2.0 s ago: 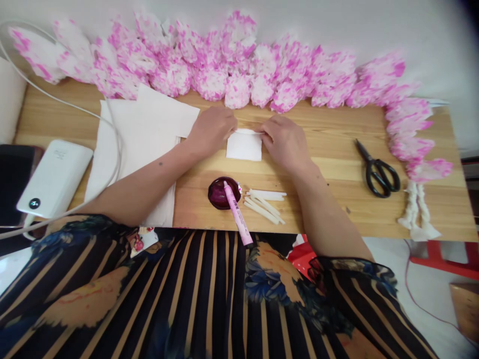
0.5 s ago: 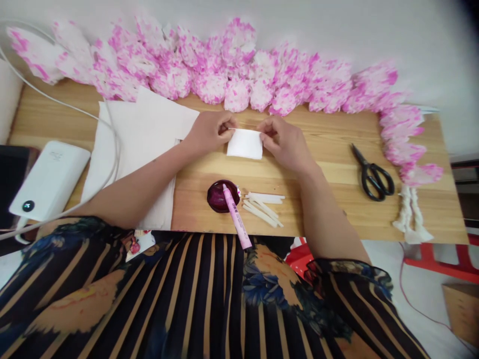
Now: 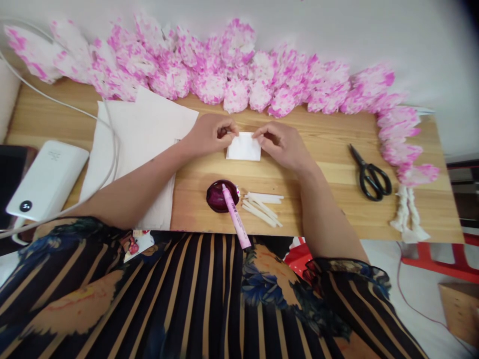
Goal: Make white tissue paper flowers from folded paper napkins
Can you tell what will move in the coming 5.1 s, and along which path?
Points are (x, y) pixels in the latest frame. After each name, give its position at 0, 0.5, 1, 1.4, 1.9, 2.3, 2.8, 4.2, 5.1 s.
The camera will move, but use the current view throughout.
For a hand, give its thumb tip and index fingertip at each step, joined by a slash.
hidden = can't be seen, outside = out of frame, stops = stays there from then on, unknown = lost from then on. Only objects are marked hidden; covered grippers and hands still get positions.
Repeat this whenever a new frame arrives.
left hand: (234, 136)/(235, 137) (237, 138)/(238, 132) (239, 140)/(241, 130) (231, 133)/(240, 128) (240, 144)/(241, 132) (237, 140)/(237, 138) (237, 141)/(233, 142) (236, 137)/(227, 144) (230, 134)/(234, 130)
right hand: (256, 138)/(253, 141) (254, 139)/(247, 137) (253, 139)/(247, 138) (254, 139)/(247, 139) (251, 139)/(244, 140) (246, 145)/(243, 141) (251, 141)/(247, 141) (259, 142)/(255, 148) (261, 136)/(259, 126)

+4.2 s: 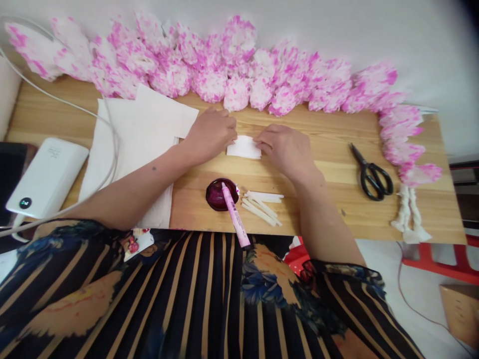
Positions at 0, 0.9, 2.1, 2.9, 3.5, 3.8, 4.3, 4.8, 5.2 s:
white folded tissue paper: (244, 148) (247, 137) (247, 139) (244, 141) (246, 133) (247, 132) (248, 132) (248, 141) (248, 137)
left hand: (236, 136)/(228, 143) (230, 132)/(235, 128) (235, 132)/(235, 130) (238, 136)/(238, 130) (231, 133)/(238, 126) (233, 134)/(239, 126) (232, 137)/(241, 129) (233, 143)/(243, 135) (234, 137)/(242, 129)
right hand: (259, 141)/(255, 147) (261, 134)/(259, 124) (252, 143)/(256, 133) (258, 139)/(257, 141) (263, 128)/(263, 121) (255, 132)/(259, 118) (255, 135)/(253, 111) (247, 143)/(244, 130) (255, 136)/(254, 137)

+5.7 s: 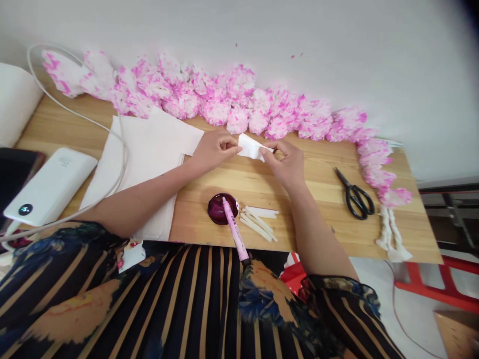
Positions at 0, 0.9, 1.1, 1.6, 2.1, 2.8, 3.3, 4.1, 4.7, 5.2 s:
white folded tissue paper: (253, 148) (245, 158) (246, 158) (242, 160) (242, 158) (240, 159) (241, 159) (247, 150) (245, 157) (242, 159)
left hand: (240, 148)/(233, 152) (243, 158)/(246, 149) (240, 156)/(245, 148) (235, 155)/(235, 155) (233, 149)/(232, 153) (234, 153)/(229, 160) (232, 155)/(228, 159) (238, 149)/(239, 143) (239, 157)/(235, 154) (239, 159)/(236, 157)
right hand: (262, 149)/(259, 151) (250, 157)/(249, 160) (251, 156)/(249, 160) (251, 158)/(246, 156) (254, 157)/(249, 156) (253, 160)/(250, 166) (254, 161)/(248, 163) (260, 153)/(257, 150) (250, 160)/(254, 156) (247, 161)/(248, 163)

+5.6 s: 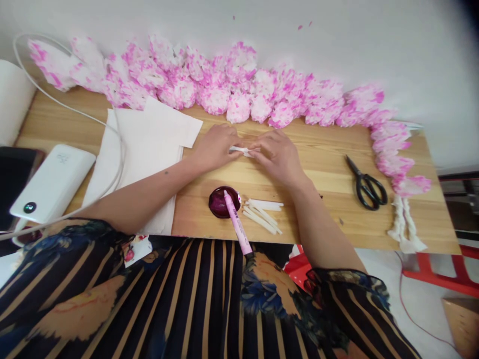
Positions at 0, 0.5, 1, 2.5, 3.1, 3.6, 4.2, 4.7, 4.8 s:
white folded tissue paper: (242, 151) (240, 151) (246, 152) (243, 150) (248, 151) (248, 148) (254, 135) (262, 153) (262, 152)
left hand: (240, 150)/(239, 149) (241, 152)/(242, 150) (239, 152)/(240, 151) (242, 154)/(244, 143) (239, 150)/(240, 149) (238, 148)/(238, 149) (248, 142)/(244, 142) (260, 162)/(252, 158) (260, 162)/(252, 158)
right hand: (248, 152)/(247, 151) (247, 150)/(246, 153) (254, 155)/(254, 149) (253, 154)/(251, 154) (257, 144)/(258, 141) unknown

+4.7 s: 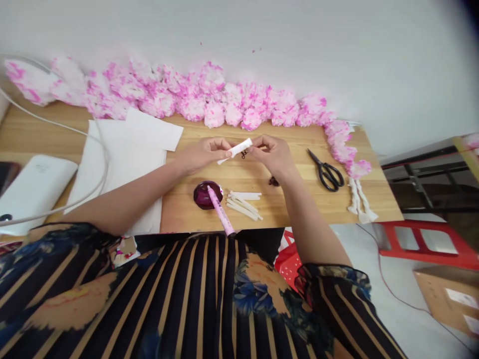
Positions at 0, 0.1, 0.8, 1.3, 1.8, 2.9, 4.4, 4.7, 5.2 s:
white folded tissue paper: (237, 150) (237, 150) (223, 129) (224, 133) (226, 143) (225, 132) (227, 136) (227, 135) (224, 132)
black rubber band: (245, 153) (243, 151) (232, 136) (229, 141) (224, 148) (223, 135) stops
left hand: (235, 156)/(230, 155) (235, 157)/(230, 155) (225, 134)/(220, 138) (222, 138)/(219, 140) (219, 149)/(221, 149) (224, 136)/(220, 138) (228, 138)/(223, 142) stops
right hand: (247, 150)/(249, 152) (240, 147)/(240, 147) (237, 139)/(237, 136) (237, 143)/(234, 149) (231, 145)/(228, 150) (227, 143)/(232, 148) (223, 142)/(229, 150) (226, 141)/(228, 148) (233, 133)/(229, 136)

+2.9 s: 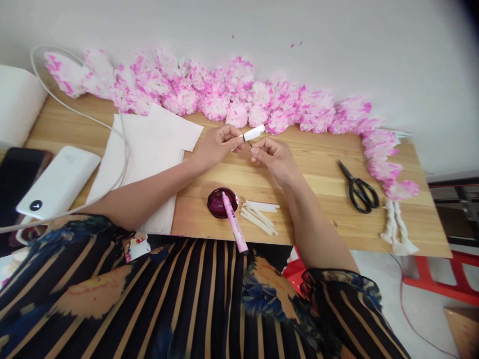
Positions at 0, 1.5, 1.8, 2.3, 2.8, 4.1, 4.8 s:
white folded tissue paper: (248, 136) (249, 140) (249, 139) (247, 137) (253, 144) (251, 146) (258, 135)
black rubber band: (245, 140) (245, 144) (244, 143) (245, 143) (248, 149) (244, 143) (256, 145)
left hand: (245, 140)/(241, 142) (250, 143)/(243, 146) (249, 142)/(244, 144) (250, 144)/(246, 143) (252, 145)/(250, 153) (238, 135)/(233, 141) (258, 159)/(255, 166)
right hand: (248, 149)/(252, 154) (245, 148)/(250, 156) (247, 146)/(248, 153) (257, 138)/(251, 140) (250, 144)/(250, 148) (248, 145)/(250, 148) (259, 135)/(258, 138)

